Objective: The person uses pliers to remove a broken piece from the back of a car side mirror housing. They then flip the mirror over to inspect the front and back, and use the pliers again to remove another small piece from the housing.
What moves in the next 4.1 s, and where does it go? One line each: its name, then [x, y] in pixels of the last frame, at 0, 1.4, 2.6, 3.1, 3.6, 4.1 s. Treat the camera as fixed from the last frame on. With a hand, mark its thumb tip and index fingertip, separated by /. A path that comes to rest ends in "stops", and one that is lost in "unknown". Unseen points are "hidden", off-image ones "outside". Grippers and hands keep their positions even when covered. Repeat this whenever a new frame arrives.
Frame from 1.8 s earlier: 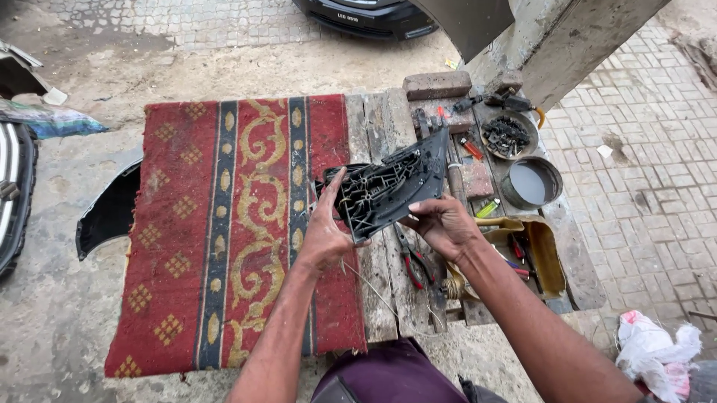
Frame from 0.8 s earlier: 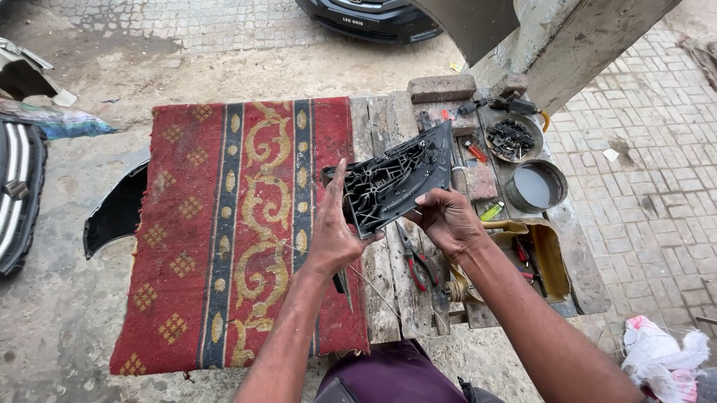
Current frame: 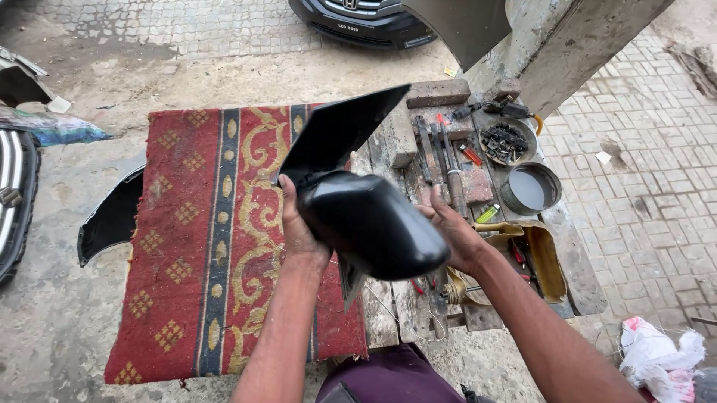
black car side mirror: [353, 196] [372, 225] [353, 229] [355, 231] [353, 227] [358, 213]
left hand: [279, 175]/[321, 164] [346, 185]/[365, 204] [338, 260]/[340, 248] [335, 257]/[340, 246] [335, 256]/[340, 245] [342, 246]/[342, 230]
right hand: [433, 186]/[398, 210] [397, 182]/[410, 179] [394, 231]/[407, 153] [389, 234]/[407, 151] [391, 231]/[405, 148] [394, 211]/[398, 134]

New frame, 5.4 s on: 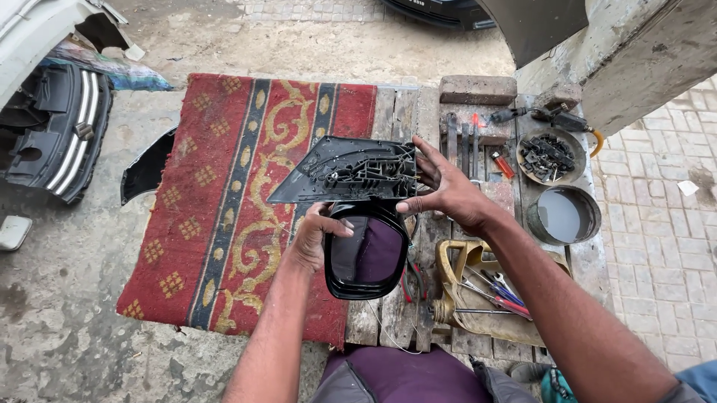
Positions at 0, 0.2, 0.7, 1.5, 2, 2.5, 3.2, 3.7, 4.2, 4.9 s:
black car side mirror: [362, 210] [359, 211] [357, 212] [357, 217] [351, 215] [368, 214] [375, 192] [364, 203] [362, 224] [377, 202]
left hand: [350, 235]/[354, 212] [349, 235]/[349, 210] [352, 233]/[351, 198] [353, 233]/[355, 207] [342, 229]/[347, 199] [348, 203]/[363, 201] [333, 159]/[346, 181] [334, 173]/[344, 197] [333, 211]/[335, 185] [326, 180]/[341, 182]
right hand: [400, 211]/[418, 135] [395, 215]/[415, 138] [393, 220]/[417, 147] [400, 223]/[425, 151] [394, 224]/[415, 149] [392, 174]/[384, 196] [382, 168]/[374, 183] [391, 182]/[385, 204] [375, 188]/[382, 196] [385, 187]/[364, 206]

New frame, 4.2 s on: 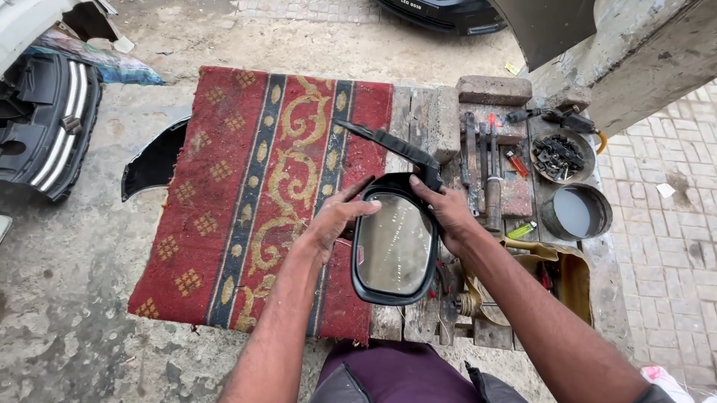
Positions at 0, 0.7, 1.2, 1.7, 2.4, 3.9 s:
black car side mirror: [397, 218] [419, 195] [410, 206] [405, 215] [401, 230] [407, 224]
left hand: [373, 205]/[369, 180] [382, 172]/[386, 175] [400, 177]/[372, 182] [423, 201]/[378, 184] [410, 219]/[361, 203] [422, 214]/[364, 203]
right hand: [410, 182]/[412, 191] [419, 182]/[399, 200] [410, 184]/[397, 209] [409, 200]/[408, 219] [422, 152]/[425, 159] [424, 148]/[421, 149]

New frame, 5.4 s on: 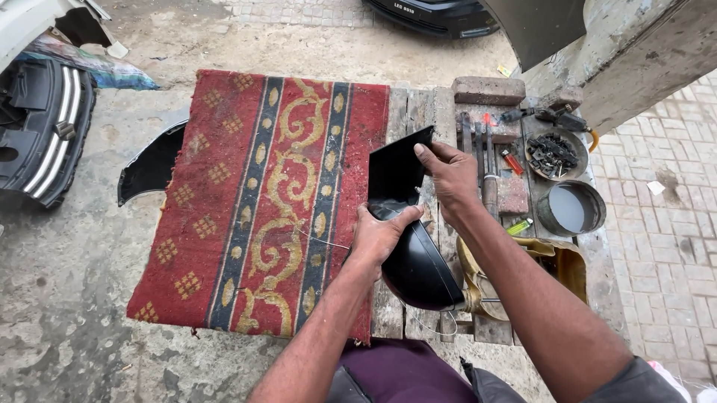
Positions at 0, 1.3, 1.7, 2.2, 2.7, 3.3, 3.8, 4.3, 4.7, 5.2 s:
left hand: [424, 211]/[368, 204] [427, 216]/[366, 205] [424, 217]/[364, 207] [425, 214]/[361, 201] [423, 212]/[363, 197] [427, 208]/[362, 190] [421, 213]/[358, 197] stops
right hand: [417, 146]/[424, 140] [433, 160]/[435, 164] [432, 161]/[437, 158] [430, 157]/[428, 153] [437, 155]/[437, 153] [439, 150]/[438, 150] [435, 162]/[436, 160] [430, 153]/[430, 155] [432, 144]/[424, 155] [429, 147]/[424, 152]

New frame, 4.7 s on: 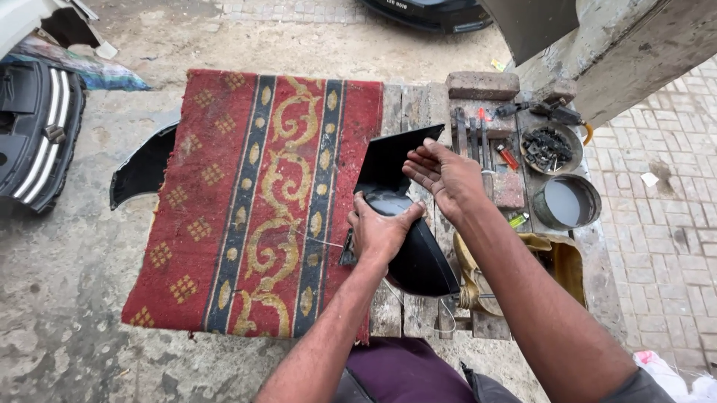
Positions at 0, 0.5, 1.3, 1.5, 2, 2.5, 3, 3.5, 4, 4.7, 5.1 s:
right hand: [427, 140]/[420, 151] [424, 144]/[419, 149] [428, 149]/[431, 144] [423, 148]/[423, 136] [423, 140]/[425, 132] [424, 138]/[424, 128] [425, 142]/[425, 129] [429, 136]/[429, 126] [426, 138]/[427, 126] [426, 139]/[427, 131] [424, 139]/[426, 132]

